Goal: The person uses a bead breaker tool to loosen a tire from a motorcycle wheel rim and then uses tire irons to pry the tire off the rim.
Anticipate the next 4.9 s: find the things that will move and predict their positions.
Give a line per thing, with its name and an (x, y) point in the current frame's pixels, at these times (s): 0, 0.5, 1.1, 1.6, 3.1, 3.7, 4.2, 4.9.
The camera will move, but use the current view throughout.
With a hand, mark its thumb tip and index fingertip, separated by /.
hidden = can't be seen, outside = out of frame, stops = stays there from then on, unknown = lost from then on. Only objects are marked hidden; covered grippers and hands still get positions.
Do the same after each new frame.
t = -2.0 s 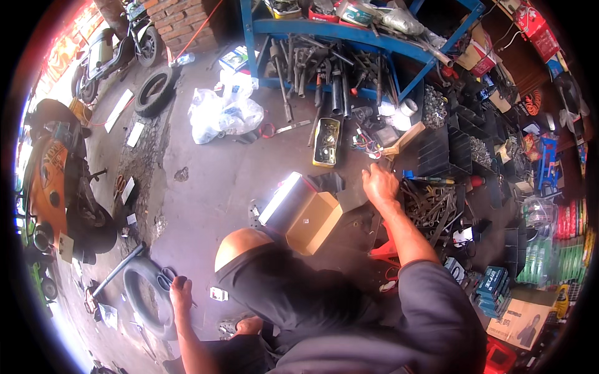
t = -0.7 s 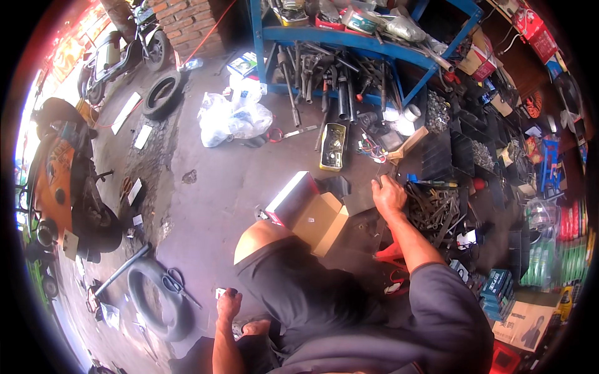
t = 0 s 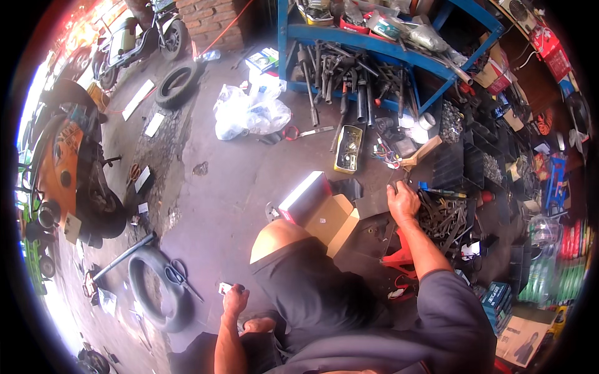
metal ratchet bead breaker tool: hidden hidden hidden (339, 74) (339, 74) (345, 75) (337, 62) (261, 165)
long steel bar: hidden hidden (314, 65) (321, 65) (311, 49) (311, 49) hidden hidden
left hand: (248, 289)/(243, 286) (237, 274)/(232, 272) (259, 204)/(242, 194) (260, 208)/(243, 195) (258, 210)/(243, 195) unknown
right hand: (390, 184)/(397, 187) (392, 171)/(403, 166) (327, 91)/(341, 88) (362, 87)/(361, 91) (388, 93)/(398, 91) (346, 82)/(346, 85) (366, 67)/(365, 75) (314, 165)/(299, 171)

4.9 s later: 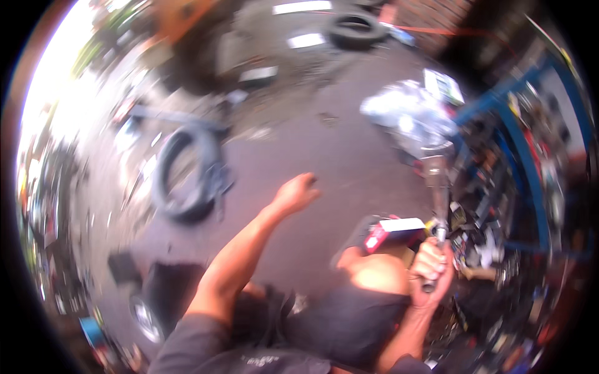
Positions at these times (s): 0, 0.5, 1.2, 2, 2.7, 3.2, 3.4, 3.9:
metal ratchet bead breaker tool: (440, 206) (134, 192) (148, 371) (136, 367) outside outside outside outside
motorcycle wheel with black tire and silver rim: (150, 318) (150, 318) (150, 318) (150, 318) (150, 318) (149, 302) (139, 311) (128, 333)
left hand: (331, 182)/(328, 168) (263, 160)/(226, 130) (178, 297)/(177, 297) (138, 355)/(137, 359) outside outside outside outside
right hand: (456, 238)/(449, 234) (245, 252)/(175, 281) (177, 364)/(175, 372) (156, 365)/(159, 358) (176, 345)/(174, 338) (182, 319)/(165, 309) (162, 326)/(150, 313) (117, 326)/(124, 325)

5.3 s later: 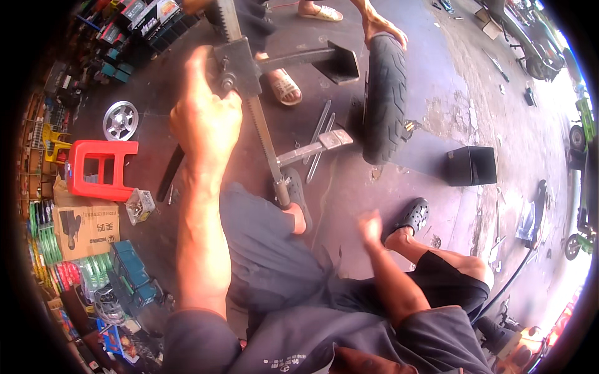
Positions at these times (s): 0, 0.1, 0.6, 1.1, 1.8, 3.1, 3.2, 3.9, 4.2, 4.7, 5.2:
metal ratchet bead breaker tool: (255, 110) (253, 109) (258, 96) (243, 92) (333, 120) (373, 177) (376, 167) (374, 160) (377, 155) (368, 161) (354, 167)
left hand: (247, 76)/(228, 37) (226, 89)/(207, 52) (239, 71)/(214, 37) (226, 70)/(185, 42) (317, 171)/(304, 148) (380, 212)/(372, 210) (390, 207)/(384, 203) (371, 206)/(364, 208) (388, 201)/(381, 201) (379, 202)/(372, 204) (346, 214)/(346, 208)
right hand: (378, 215)/(381, 217) (329, 252)/(331, 254) (317, 285)/(320, 285) (350, 188)/(357, 184) (390, 200)/(393, 189) (437, 192)/(454, 190) (423, 191)/(441, 190) (419, 182)/(437, 179) (418, 175)/(441, 177) (412, 179)/(431, 179) (395, 184)/(409, 185)

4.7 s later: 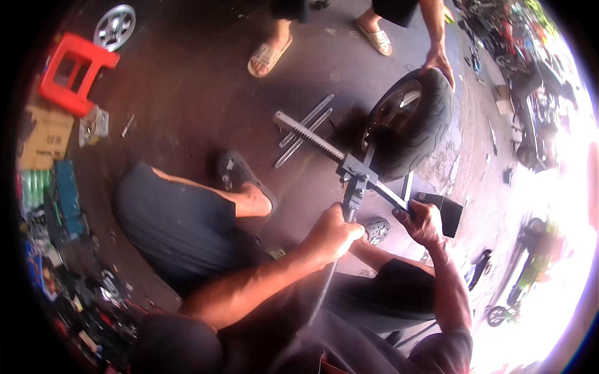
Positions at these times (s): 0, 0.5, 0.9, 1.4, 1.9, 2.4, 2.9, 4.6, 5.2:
metal ratchet bead breaker tool: (363, 175) (351, 177) (357, 184) (361, 189) (364, 185) (366, 186) (368, 191) (378, 195) (374, 185)
left hand: (363, 222)/(354, 221) (326, 222)/(326, 216) (313, 225)/(315, 216) (339, 239)/(335, 230) (357, 236)/(352, 236) (342, 235)/(336, 233) (349, 240)/(342, 237) (357, 258)/(353, 255) (390, 260)/(381, 251)
right hand: (395, 210)/(411, 216) (380, 209)/(388, 214) (382, 209)/(388, 209) (396, 211)/(405, 210) (398, 207)/(414, 211) (396, 208)/(415, 210) (398, 209)/(417, 212) (406, 211)/(424, 213) (400, 206)/(418, 209)

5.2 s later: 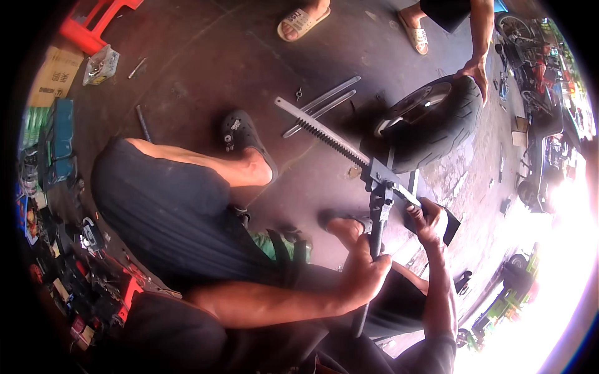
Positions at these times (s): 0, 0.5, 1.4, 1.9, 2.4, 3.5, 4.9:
metal ratchet bead breaker tool: (386, 178) (381, 168) (381, 180) (359, 167) (320, 156) (365, 166) (400, 242)
left hand: (387, 258)/(379, 247) (396, 241)/(386, 233) (345, 237)/(338, 231) (300, 183)/(298, 176) (299, 192)/(291, 188) (306, 193)/(300, 189) (315, 190)/(315, 178)
right hand: (407, 206)/(422, 213) (403, 199)/(419, 211) (400, 204)/(416, 214) (404, 211)/(419, 217) (318, 214)/(325, 216) (387, 238)/(379, 243) (400, 285)/(394, 292)

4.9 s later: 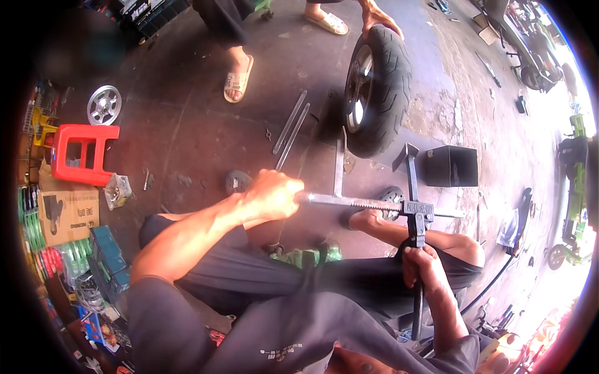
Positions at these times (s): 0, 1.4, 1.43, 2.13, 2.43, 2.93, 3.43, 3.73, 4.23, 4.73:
metal ratchet bead breaker tool: (388, 206) (362, 183) (364, 184) (361, 183) (344, 185) (345, 183) (351, 177) (370, 167) (359, 159) (364, 161)
left hand: (295, 202)/(289, 194) (283, 166)/(283, 156) (283, 165)/(282, 156) (278, 167)/(276, 160) (269, 163)/(268, 157) (270, 160)/(269, 155) (281, 162)/(278, 157) (293, 155)/(292, 150) (296, 144)/(298, 142) (297, 147)/(300, 145)
right hand: (412, 245)/(412, 254) (383, 221)/(377, 226) (384, 220)/(378, 225) (377, 221)/(379, 219) (368, 222)/(370, 223) (372, 217)/(372, 221) (345, 206)/(345, 206) (372, 201)/(376, 210) (391, 198)/(385, 203) (394, 200)/(395, 215)

